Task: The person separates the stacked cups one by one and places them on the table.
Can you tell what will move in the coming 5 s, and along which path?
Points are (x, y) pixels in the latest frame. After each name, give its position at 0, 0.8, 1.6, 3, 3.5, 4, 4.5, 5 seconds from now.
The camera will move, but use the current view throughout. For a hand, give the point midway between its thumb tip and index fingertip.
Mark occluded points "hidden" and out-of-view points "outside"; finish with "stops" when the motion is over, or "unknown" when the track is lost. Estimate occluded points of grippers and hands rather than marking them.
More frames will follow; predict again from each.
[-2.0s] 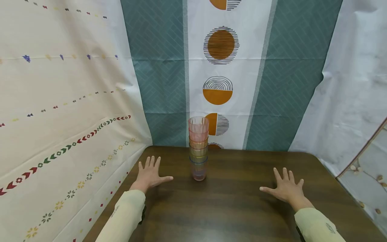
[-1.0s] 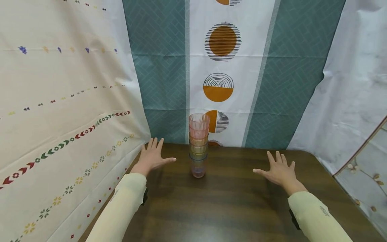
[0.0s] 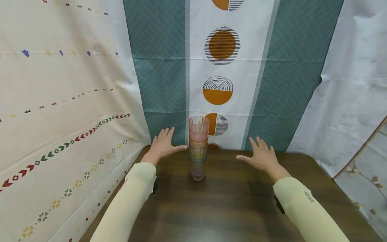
pink translucent cup: (199, 129) (199, 129) (199, 129) (226, 115) (237, 132) (234, 156) (233, 169) (232, 173)
right hand: (243, 147) (230, 137) (207, 124) (230, 108) (240, 126) (237, 150) (234, 165) (234, 169)

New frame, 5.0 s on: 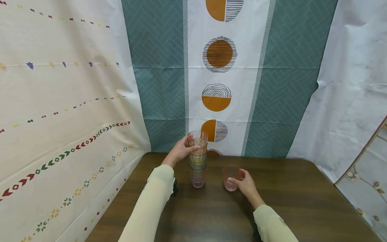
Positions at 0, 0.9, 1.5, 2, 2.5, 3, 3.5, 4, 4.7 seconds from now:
pink translucent cup: (198, 143) (198, 143) (198, 143) (195, 143) (195, 142) (201, 128) (229, 129) (253, 157) (253, 183)
right hand: (234, 174) (234, 162) (210, 140) (199, 138) (199, 137) (207, 124) (235, 123) (257, 150) (257, 178)

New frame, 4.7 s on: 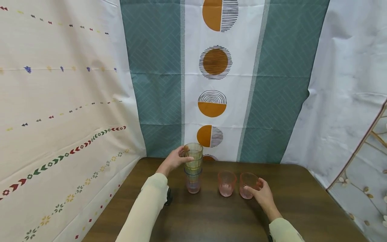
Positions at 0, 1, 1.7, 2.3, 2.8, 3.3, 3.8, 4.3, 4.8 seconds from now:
yellow translucent cup: (193, 155) (193, 155) (189, 153) (190, 153) (192, 146) (201, 141) (215, 148) (222, 163) (226, 186)
right hand: (252, 183) (231, 152) (196, 150) (196, 149) (198, 143) (207, 136) (221, 142) (227, 158) (230, 180)

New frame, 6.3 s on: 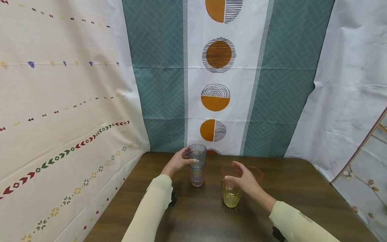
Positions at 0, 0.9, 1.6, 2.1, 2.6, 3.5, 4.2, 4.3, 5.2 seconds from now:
blue translucent cup: (197, 156) (197, 156) (196, 155) (212, 144) (244, 166) (248, 195) (251, 192) stops
yellow translucent cup: (197, 167) (197, 167) (197, 167) (197, 167) (197, 167) (197, 167) (195, 161) (195, 160) (231, 142)
left hand: (191, 154) (192, 159) (191, 159) (193, 159) (193, 159) (191, 159) (193, 167) stops
right hand: (228, 169) (203, 151) (199, 151) (218, 139) (251, 161) (253, 181) (198, 158) (198, 158) (236, 137)

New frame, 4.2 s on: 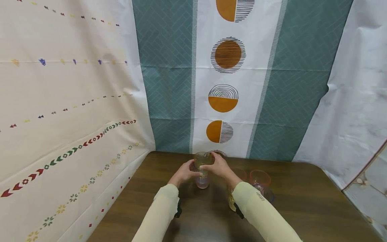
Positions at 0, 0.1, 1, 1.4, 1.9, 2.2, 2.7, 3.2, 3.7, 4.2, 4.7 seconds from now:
yellow translucent cup: (203, 163) (203, 163) (241, 146) (281, 168) (281, 186) stops
blue translucent cup: (203, 177) (203, 177) (203, 177) (203, 177) (203, 177) (203, 177) (203, 177) (204, 170) (205, 170) (205, 170) (243, 158)
right hand: (204, 159) (204, 159) (245, 140) (283, 162) (284, 181) (285, 172) (233, 151) (203, 166) (205, 166) (204, 164) (239, 150)

